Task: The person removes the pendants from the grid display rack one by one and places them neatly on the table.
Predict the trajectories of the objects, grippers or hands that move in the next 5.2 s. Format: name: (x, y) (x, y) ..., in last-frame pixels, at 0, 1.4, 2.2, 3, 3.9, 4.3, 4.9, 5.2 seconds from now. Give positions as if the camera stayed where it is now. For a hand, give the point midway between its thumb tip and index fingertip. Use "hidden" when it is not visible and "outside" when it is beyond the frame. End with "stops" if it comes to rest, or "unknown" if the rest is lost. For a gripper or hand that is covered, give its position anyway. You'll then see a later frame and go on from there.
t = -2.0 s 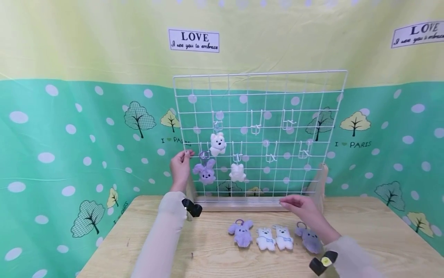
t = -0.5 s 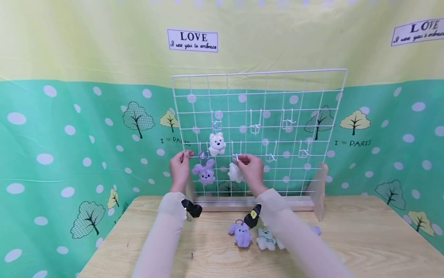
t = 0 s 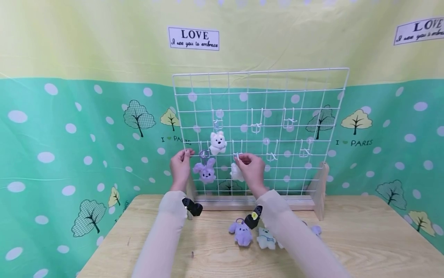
white bear plush pendant: (236, 171) (248, 194) (251, 222) (232, 264) (243, 261) (240, 266) stops
right hand: (234, 158) (248, 180) (249, 207) (227, 250) (238, 243) (233, 249) (233, 245) (234, 226)

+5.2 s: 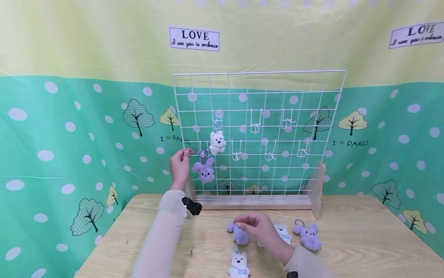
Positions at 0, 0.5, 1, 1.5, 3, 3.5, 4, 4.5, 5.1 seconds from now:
white bear plush pendant: (217, 142) (217, 142) (217, 142) (216, 143) (237, 174) (263, 199) (267, 230) (272, 264) (270, 266)
right hand: (233, 224) (232, 162) (220, 134) (213, 125) (230, 157) (256, 184) (268, 215) (271, 248) (266, 251)

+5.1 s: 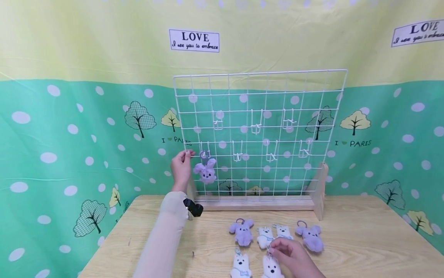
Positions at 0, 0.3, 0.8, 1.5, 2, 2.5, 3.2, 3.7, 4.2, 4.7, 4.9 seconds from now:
right hand: (267, 252) (265, 249) (264, 250) (259, 244) (240, 220) (221, 183) (207, 157) (206, 159) (201, 159) stops

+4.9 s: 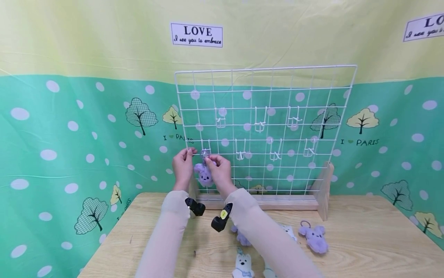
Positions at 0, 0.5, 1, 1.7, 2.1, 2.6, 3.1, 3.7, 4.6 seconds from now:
purple bunny plush pendant: (204, 175) (206, 176) (226, 193) (264, 226) (287, 240) (307, 267) (308, 270) (305, 266) (307, 266)
right hand: (203, 159) (203, 160) (225, 174) (264, 206) (291, 221) (311, 247) (308, 254) (301, 244) (302, 241)

